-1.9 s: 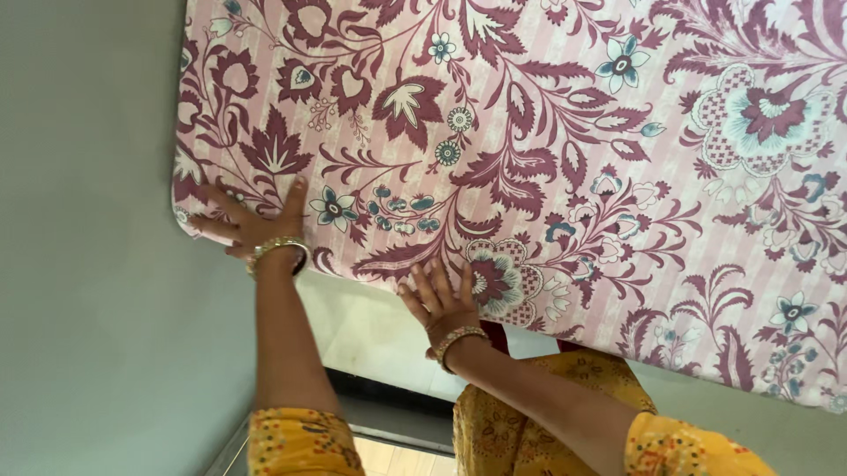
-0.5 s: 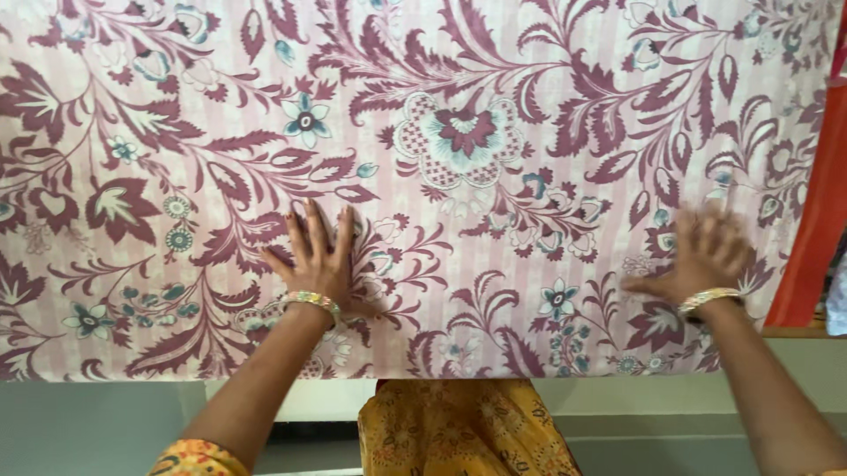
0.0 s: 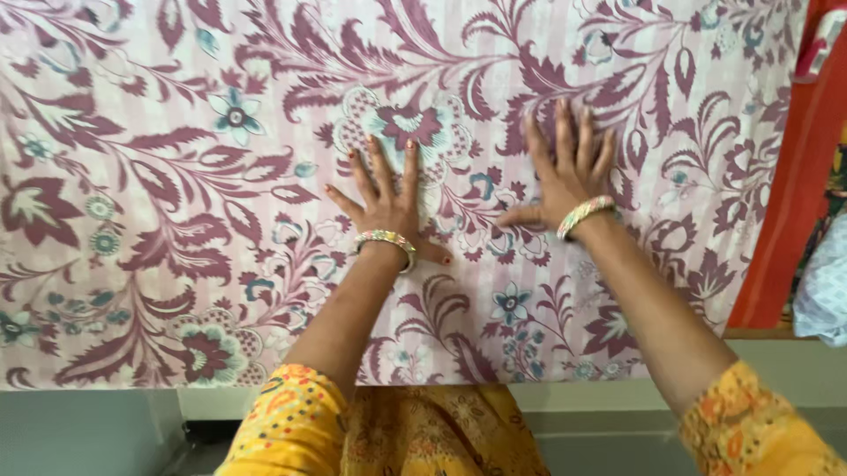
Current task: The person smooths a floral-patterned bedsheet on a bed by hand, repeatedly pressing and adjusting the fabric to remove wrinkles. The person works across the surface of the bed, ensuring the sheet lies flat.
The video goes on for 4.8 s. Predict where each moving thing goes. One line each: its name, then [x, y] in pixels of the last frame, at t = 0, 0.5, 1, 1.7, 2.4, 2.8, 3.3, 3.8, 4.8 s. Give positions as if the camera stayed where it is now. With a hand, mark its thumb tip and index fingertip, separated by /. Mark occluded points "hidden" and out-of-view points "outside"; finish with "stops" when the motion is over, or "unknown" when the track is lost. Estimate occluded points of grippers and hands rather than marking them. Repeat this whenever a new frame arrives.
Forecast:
pink floral bedsheet: [371, 178] [380, 189] [324, 210] [243, 255] [196, 262] [210, 253] [219, 249] [278, 209] [348, 171]
left hand: [443, 259]/[407, 147] [410, 301]/[403, 223] [346, 372]/[271, 305] [87, 335]/outside [189, 330]/[82, 318] [63, 326]/outside [179, 273]/[74, 259] [269, 234]/[155, 218] [415, 236]/[338, 137]
right hand: [501, 223]/[536, 120] [606, 291]/[700, 219] [556, 333]/[624, 252] [214, 397]/[178, 329] [220, 350]/[196, 322] [219, 388]/[205, 324] [232, 332]/[233, 327] [369, 229]/[397, 166] [548, 213]/[601, 158]

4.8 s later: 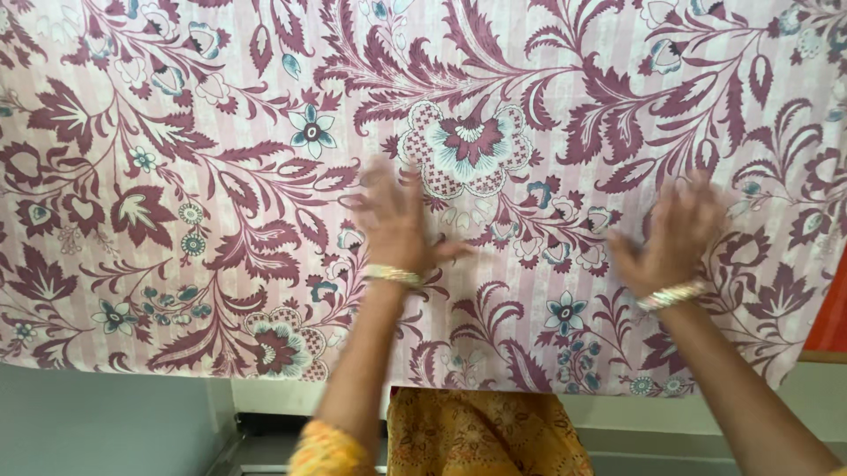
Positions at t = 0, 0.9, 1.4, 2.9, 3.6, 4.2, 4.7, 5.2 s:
pink floral bedsheet: [410, 185] [331, 209] [276, 235] [278, 238] [343, 193] [418, 158] [447, 148] [426, 170]
left hand: [472, 251]/[405, 153] [212, 257]/[122, 250] [116, 285]/[32, 291] [302, 251]/[255, 217] [183, 224]/[106, 256] [478, 129]/[371, 71] [480, 180]/[386, 90] [484, 271]/[402, 169]
right hand: [608, 234]/[669, 180] [464, 163]/[502, 105] [296, 246]/[324, 175] [297, 314]/[263, 252] [574, 216]/[676, 139] [582, 141]/[592, 28] [731, 159]/[825, 50] [711, 278]/[806, 184]

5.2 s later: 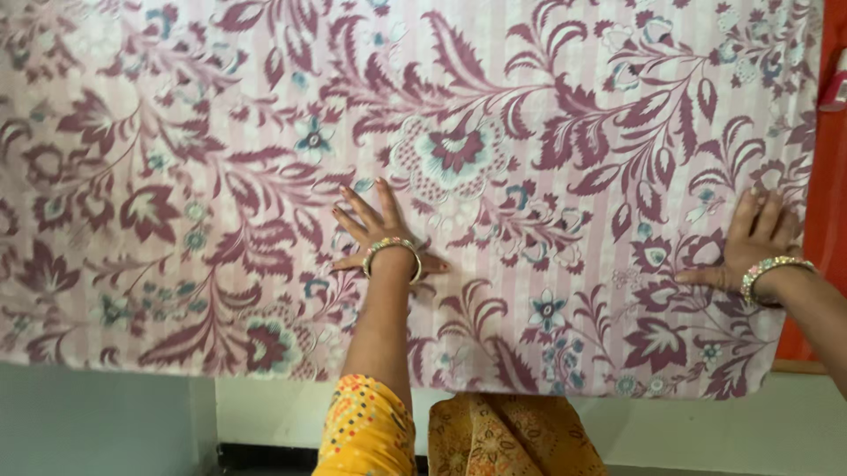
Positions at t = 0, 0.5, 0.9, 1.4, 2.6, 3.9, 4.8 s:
pink floral bedsheet: [404, 185] [388, 206] [416, 231] [417, 249] [437, 249] [327, 229] [204, 219]
left hand: [452, 269]/[377, 178] [450, 401]/[386, 310] [420, 364]/[401, 327] [414, 392]/[374, 351] [379, 314]/[306, 319] [295, 306]/[245, 273] [28, 347]/[27, 356]
right hand: [680, 283]/[755, 191] [645, 381]/[706, 293] [644, 394]/[715, 324] [644, 402]/[690, 337] [675, 313]/[732, 260] [402, 310]/[395, 257] [32, 305]/[11, 267]

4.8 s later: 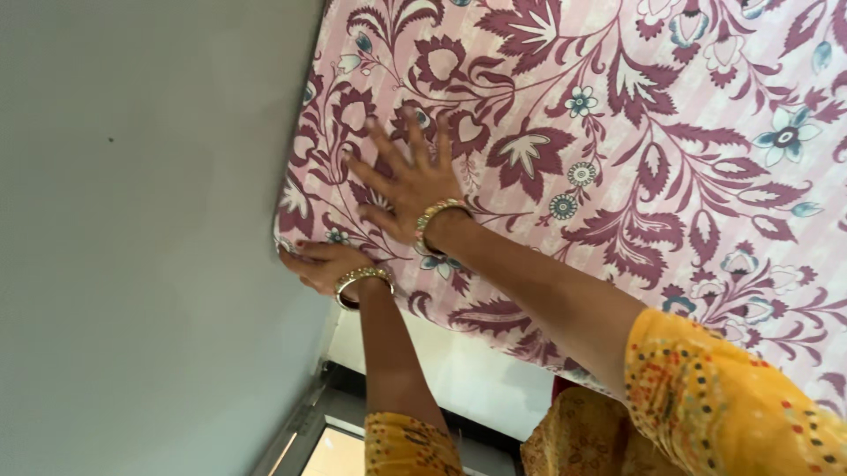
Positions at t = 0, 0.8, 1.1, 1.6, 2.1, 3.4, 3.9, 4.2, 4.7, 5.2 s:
pink floral bedsheet: [582, 178] [585, 169] [633, 161] [747, 147] [781, 157] [827, 283] outside outside outside outside
left hand: [298, 245]/[279, 250] [293, 229]/[278, 231] [273, 227]/[255, 230] [698, 12]/outside [725, 155]/[680, 39] [729, 421]/[643, 338] outside/[724, 438] outside outside outside
right hand: [359, 210]/[347, 153] [305, 218]/[273, 173] [525, 45]/outside [534, 271]/[520, 198] outside outside outside outside outside outside

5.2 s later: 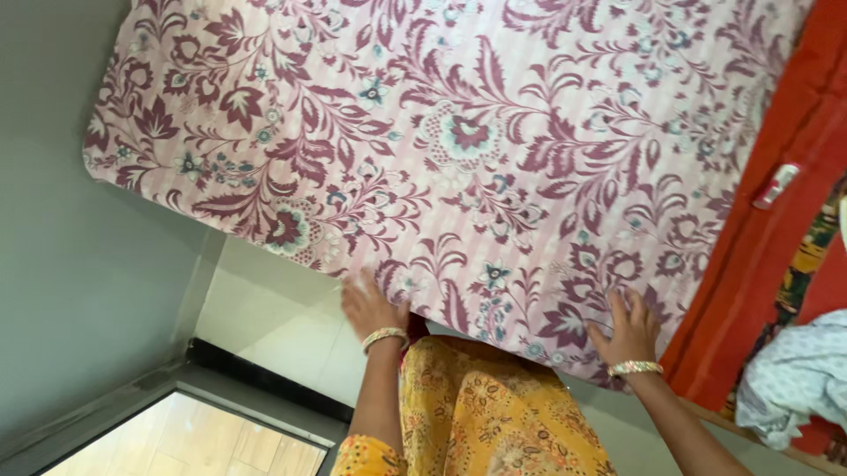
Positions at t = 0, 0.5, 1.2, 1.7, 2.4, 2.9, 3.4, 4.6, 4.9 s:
pink floral bedsheet: [443, 145] [387, 135] [297, 114] [302, 113] [339, 135] [397, 140] [418, 125] [401, 150] [398, 156]
left hand: [411, 297]/[362, 267] [358, 216]/[326, 178] [210, 151]/[183, 136] [141, 131]/[98, 140] [220, 151]/[157, 158] [323, 170]/[293, 143] [390, 154]/[340, 125] [318, 171]/[276, 149] [394, 167]/[363, 135]
right hand: [588, 327]/[610, 292] [396, 249]/[439, 207] [289, 218]/[330, 171] [289, 216]/[332, 172] [270, 194]/[321, 162] [405, 246]/[449, 214] [528, 212]/[579, 202] [447, 224]/[482, 195] [424, 203]/[461, 173]

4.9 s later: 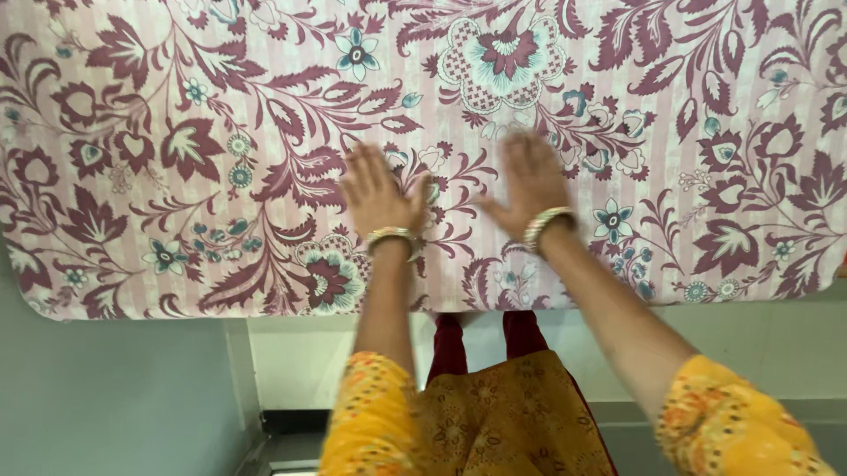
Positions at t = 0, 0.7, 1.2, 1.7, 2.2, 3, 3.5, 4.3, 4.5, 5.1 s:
pink floral bedsheet: [423, 152] [445, 124] [467, 97] [466, 83] [429, 91] [332, 76] [303, 60] [307, 20] [308, 28] [415, 74]
left hand: [426, 171]/[366, 143] [370, 169]/[300, 170] [612, 122]/[559, 87] [393, 174]/[325, 186] [353, 154]/[277, 163] [133, 111]/[76, 120] [85, 41]/[13, 64] outside outside [293, 31]/[206, 19]
right hand: [479, 199]/[511, 141] [668, 189]/[751, 160] [671, 184]/[752, 154] [664, 186]/[744, 155] [640, 165]/[738, 141] [382, 81]/[394, 25] [390, 83]/[407, 31] [398, 88]/[415, 36] [395, 90]/[411, 37] [413, 103]/[424, 42]

